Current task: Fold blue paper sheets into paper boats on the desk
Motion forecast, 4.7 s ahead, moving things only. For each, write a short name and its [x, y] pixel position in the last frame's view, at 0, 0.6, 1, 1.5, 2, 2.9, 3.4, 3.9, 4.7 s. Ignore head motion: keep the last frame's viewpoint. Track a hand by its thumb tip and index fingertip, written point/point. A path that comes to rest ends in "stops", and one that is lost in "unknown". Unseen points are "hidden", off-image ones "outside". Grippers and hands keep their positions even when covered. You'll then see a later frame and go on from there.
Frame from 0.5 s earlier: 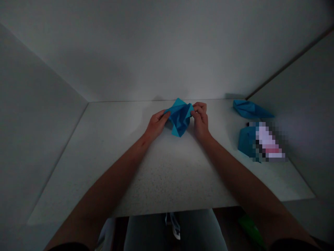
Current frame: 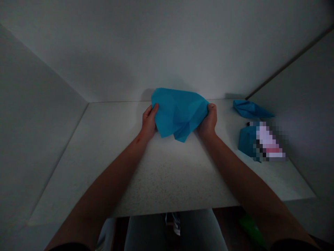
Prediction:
blue paper sheet / boat: [178, 112] [174, 118] [170, 126] [172, 139] stops
left hand: [158, 103]/[160, 106] [148, 104]/[146, 108] [168, 118]/[167, 111] [178, 140]/[179, 124] [170, 144]/[170, 118] [163, 150]/[165, 125] [163, 151]/[165, 125] [162, 145]/[165, 126] [162, 150]/[164, 125]
right hand: [211, 103]/[205, 110] [209, 102]/[209, 105] [201, 105]/[207, 102] [181, 121]/[176, 118] [176, 131]/[174, 119] [182, 150]/[174, 126] [183, 145]/[176, 125] [181, 137]/[174, 128] [184, 149]/[175, 129]

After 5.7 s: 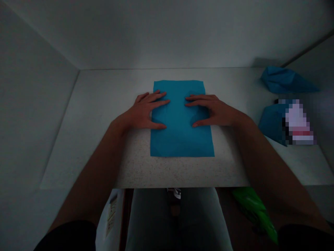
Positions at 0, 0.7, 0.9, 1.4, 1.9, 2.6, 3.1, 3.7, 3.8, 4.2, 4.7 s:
blue paper sheet / boat: [181, 116] [181, 116] [181, 117] [180, 116] [181, 117] [182, 116] [182, 113] [182, 108] [182, 108] stops

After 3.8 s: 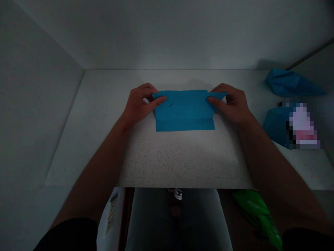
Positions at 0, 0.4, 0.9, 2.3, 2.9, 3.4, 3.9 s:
blue paper sheet / boat: [185, 109] [186, 109] [186, 111] [191, 126] [191, 124] [196, 110] [191, 124]
left hand: [166, 98]/[159, 100] [166, 97]/[158, 101] [165, 93]/[157, 100] [177, 102]/[177, 104] [180, 104]/[177, 109] [169, 95]/[166, 105] unknown
right hand: [208, 100]/[202, 94] [212, 96]/[207, 97] [210, 96]/[205, 84] [186, 118]/[187, 111] [189, 112]/[190, 109] [202, 102]/[204, 97] [191, 112]/[190, 109]

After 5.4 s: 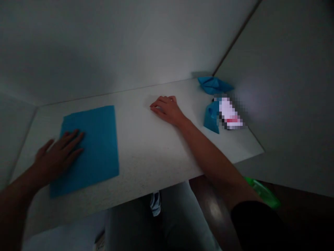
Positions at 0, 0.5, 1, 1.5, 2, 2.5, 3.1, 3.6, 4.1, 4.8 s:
blue paper sheet / boat: [211, 116] [211, 116] [159, 99] [142, 115] [145, 121] [142, 124] [139, 116] [142, 112] [148, 109] [140, 106]

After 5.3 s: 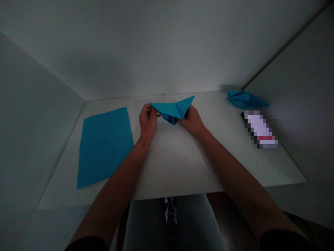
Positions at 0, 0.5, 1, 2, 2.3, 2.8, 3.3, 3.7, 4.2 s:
blue paper sheet / boat: [173, 110] [180, 109] [180, 108] [164, 109] [169, 110] [168, 101] [162, 100] stops
left hand: [156, 103]/[156, 107] [166, 111]/[165, 110] [167, 116]/[163, 108] [162, 108]/[162, 116] [159, 105]/[158, 109] [152, 103]/[151, 102] [147, 102]/[147, 99] [145, 103]/[146, 99] [145, 102]/[143, 96]
right hand: [173, 116]/[178, 109] [180, 110]/[183, 113] [193, 98]/[191, 108] [172, 121]/[169, 115] [176, 116]/[176, 114] [185, 104]/[182, 100] [168, 123]/[173, 117] [169, 124]/[171, 115] [172, 118]/[174, 117]

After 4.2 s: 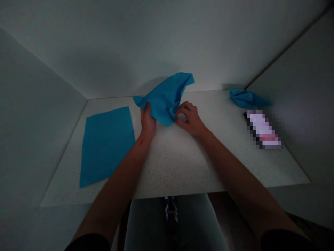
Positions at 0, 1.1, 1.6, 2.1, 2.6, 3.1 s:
blue paper sheet / boat: [164, 98] [169, 101] [168, 104] [173, 86] [169, 87] [106, 128]
left hand: [147, 101]/[145, 95] [164, 103]/[159, 101] [165, 105]/[163, 107] [151, 100]/[152, 101] [139, 98]/[142, 104] [109, 153]/[97, 148]
right hand: [174, 117]/[175, 116] [192, 98]/[192, 101] [185, 105]/[184, 103] [209, 92]/[205, 91] [210, 92]/[209, 98] [197, 94]/[200, 100]

